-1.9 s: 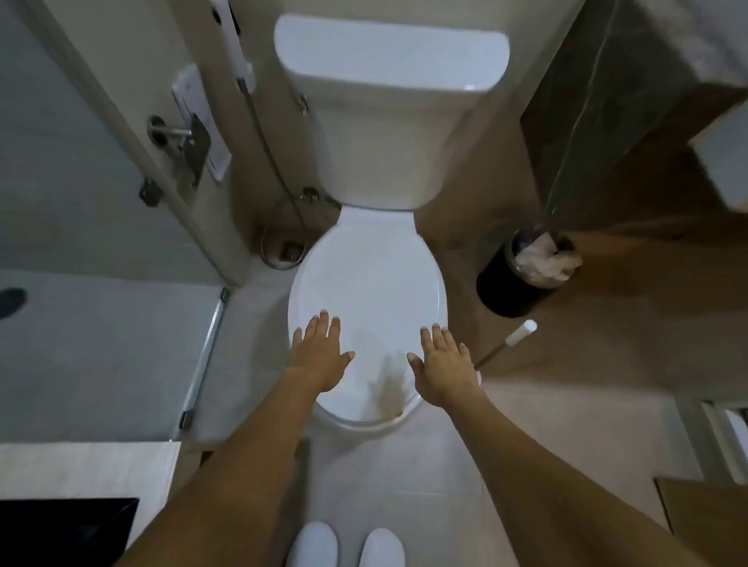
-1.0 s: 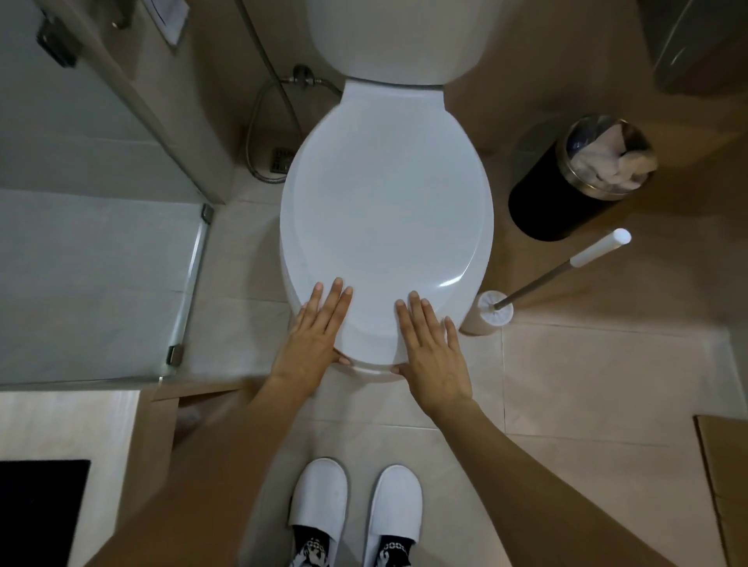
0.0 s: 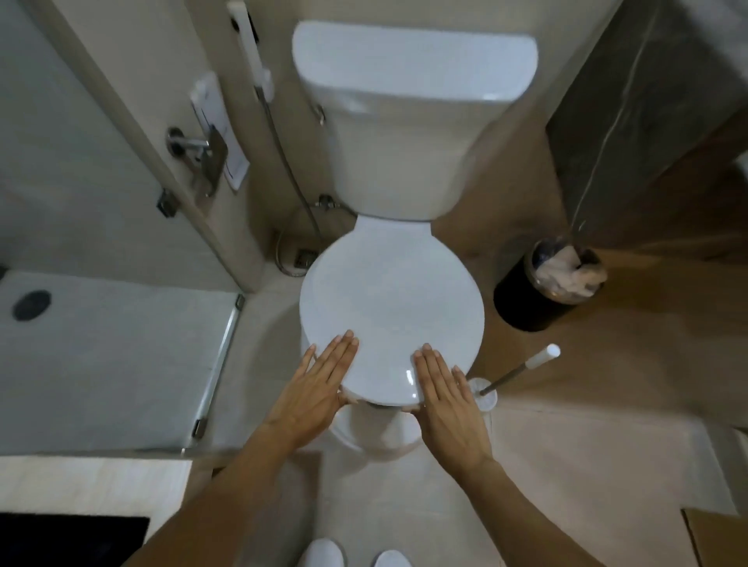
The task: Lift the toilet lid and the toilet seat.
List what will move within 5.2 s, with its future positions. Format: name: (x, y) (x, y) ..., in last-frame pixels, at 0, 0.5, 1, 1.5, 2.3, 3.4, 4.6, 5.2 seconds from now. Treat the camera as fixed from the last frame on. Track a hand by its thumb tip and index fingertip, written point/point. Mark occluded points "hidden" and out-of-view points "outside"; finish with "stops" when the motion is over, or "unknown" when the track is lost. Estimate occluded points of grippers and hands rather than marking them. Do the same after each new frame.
white toilet lid: (392, 313) (399, 194) (409, 123) (409, 112) (407, 126) stops
white toilet seat: hidden (383, 340) (383, 340) (383, 340) (383, 340) (383, 340) (385, 332) (390, 305)
left hand: (356, 392)/(349, 344) (364, 195)/(354, 146) (388, 68)/(375, 23) (390, 49)/(380, 17) (388, 154)/(371, 114) (353, 437)/(349, 389) (345, 432)/(347, 392) (357, 366)/(348, 321)
right hand: (410, 415)/(420, 359) (436, 196)/(447, 154) (451, 50)/(465, 31) (453, 35)/(465, 15) (457, 177)/(475, 147) (387, 442)/(391, 399) (401, 447)/(403, 407) (408, 365)/(427, 339)

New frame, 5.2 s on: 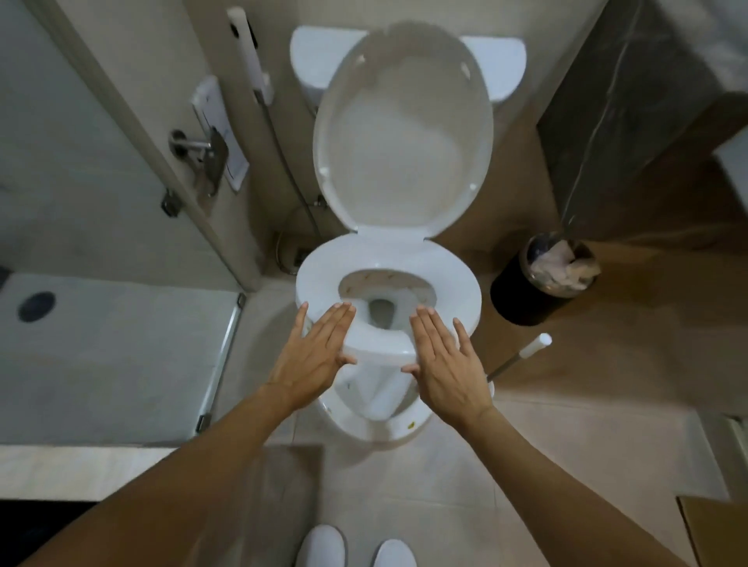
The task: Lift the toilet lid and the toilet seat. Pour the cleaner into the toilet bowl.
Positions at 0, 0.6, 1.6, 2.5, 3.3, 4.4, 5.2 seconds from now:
white toilet seat: (387, 298) (399, 193) (403, 157) stops
left hand: (356, 353)/(347, 312) (382, 151)/(378, 110) (391, 60)/(378, 22) (359, 63)/(340, 39) outside outside outside
right hand: (404, 352)/(423, 328) (431, 149)/(448, 112) (443, 74)/(458, 36) (439, 68)/(462, 39) (130, 260)/(184, 200) outside outside

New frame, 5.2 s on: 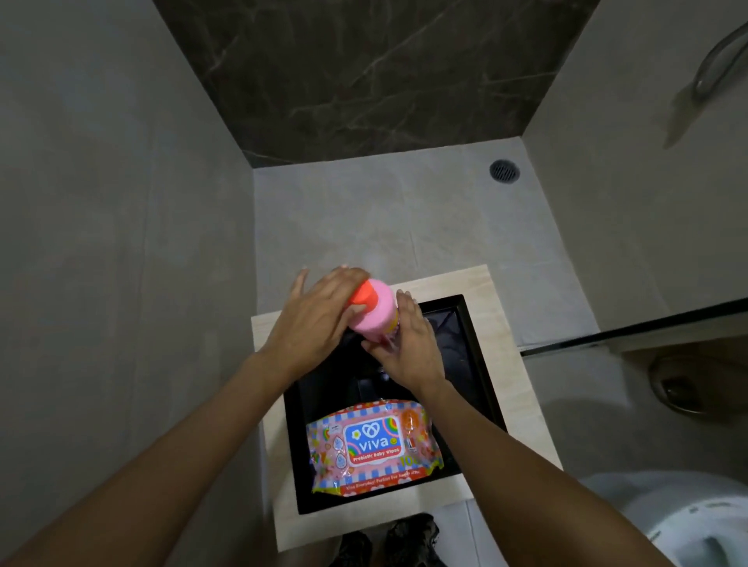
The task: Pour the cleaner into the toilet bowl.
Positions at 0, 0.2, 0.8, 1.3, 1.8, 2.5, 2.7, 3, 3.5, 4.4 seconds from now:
pink cleaner bottle: (379, 318) (356, 311) (417, 358) (612, 526) outside outside outside outside outside outside
orange bottle cap: (362, 296) (326, 289) (372, 327) (597, 478) outside outside outside outside outside outside
left hand: (359, 303)/(365, 273) (325, 293)/(321, 268) (355, 344)/(372, 307) (573, 494)/(622, 463) outside outside outside outside outside outside
right hand: (363, 343)/(403, 293) (340, 335)/(372, 288) (398, 379)/(423, 325) (570, 533)/(681, 493) outside outside outside outside outside outside

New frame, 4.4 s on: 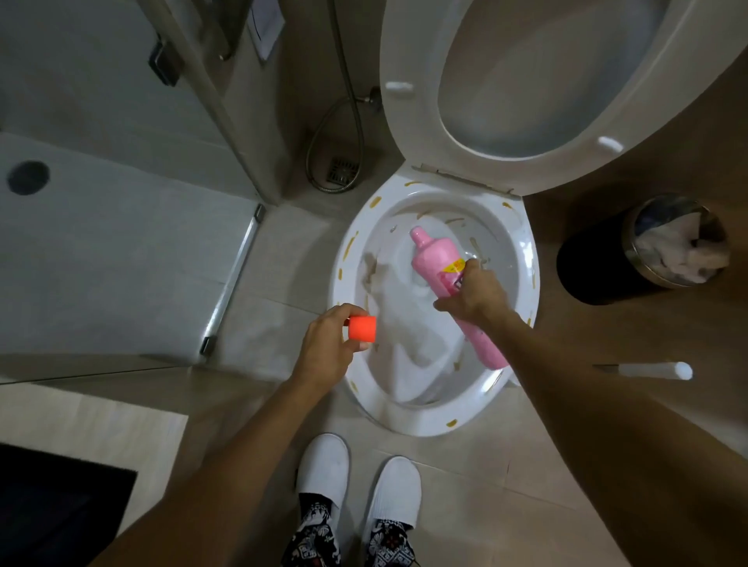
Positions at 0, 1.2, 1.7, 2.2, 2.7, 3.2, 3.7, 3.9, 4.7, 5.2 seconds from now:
pink cleaner bottle: (456, 286) (456, 373) (534, 402) (553, 318) (517, 250) (473, 275) (441, 322) (431, 331) (416, 336) (417, 339)
orange bottle cap: (362, 329) (348, 328) (386, 338) (395, 327) (392, 282) (383, 251) (396, 274) (399, 301) (390, 309) (395, 312)
left hand: (363, 346)/(365, 318) (352, 347)/(352, 319) (386, 357)/(391, 329) (394, 344)/(400, 316) (389, 297)/(396, 269) (379, 268)/(384, 235) (392, 292)/(405, 250) (384, 311)/(413, 280) (399, 334)/(417, 270) (404, 331)/(416, 272)
right hand: (434, 305)/(461, 274) (441, 398)/(445, 355) (515, 426)/(527, 384) (535, 336)/(558, 304) (499, 273)/(525, 239) (450, 301)/(480, 249) (421, 351)/(458, 288) (409, 360)/(447, 295) (392, 367)/(435, 298) (394, 369)/(439, 301)

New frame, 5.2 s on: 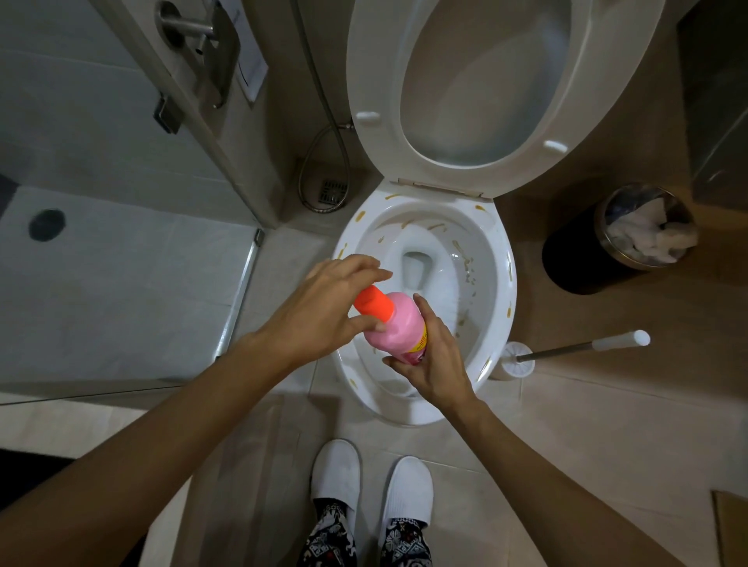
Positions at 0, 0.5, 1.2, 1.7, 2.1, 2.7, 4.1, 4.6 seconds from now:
pink cleaner bottle: (402, 331) (397, 332) (182, 436) outside outside outside outside outside
orange bottle cap: (374, 304) (365, 308) (82, 450) outside outside outside outside outside
left hand: (382, 319)/(389, 269) (377, 317)/(371, 275) outside outside outside outside outside (240, 342)/(204, 290)
right hand: (384, 359)/(418, 296) (379, 366)/(410, 299) (161, 507)/(184, 377) outside outside outside (80, 468)/(93, 397) (378, 330)/(397, 277)

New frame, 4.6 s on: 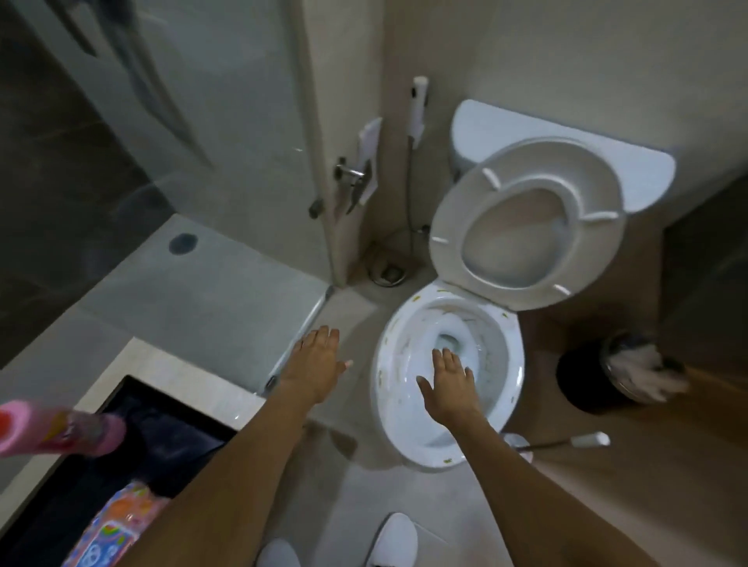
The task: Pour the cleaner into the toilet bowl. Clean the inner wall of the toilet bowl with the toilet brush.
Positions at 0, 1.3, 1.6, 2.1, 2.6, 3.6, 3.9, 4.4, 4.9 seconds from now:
toilet brush with white grip: (556, 444) (556, 444) (556, 444) (564, 448) (612, 395) (458, 359) (442, 356) (435, 361) (438, 368)
left hand: (350, 354)/(336, 321) (611, 300)/(637, 278) (585, 282)/(621, 270) (587, 281)/(626, 270) (610, 219)/(639, 186) (570, 187)/(585, 137) stops
right hand: (421, 372)/(439, 345) (575, 423)/(600, 406) (560, 430)/(577, 427) (567, 443)/(573, 452) (654, 424)/(641, 422) (472, 386)/(472, 388) (456, 383)/(459, 374) (451, 389)/(449, 382) (463, 398)/(459, 386)

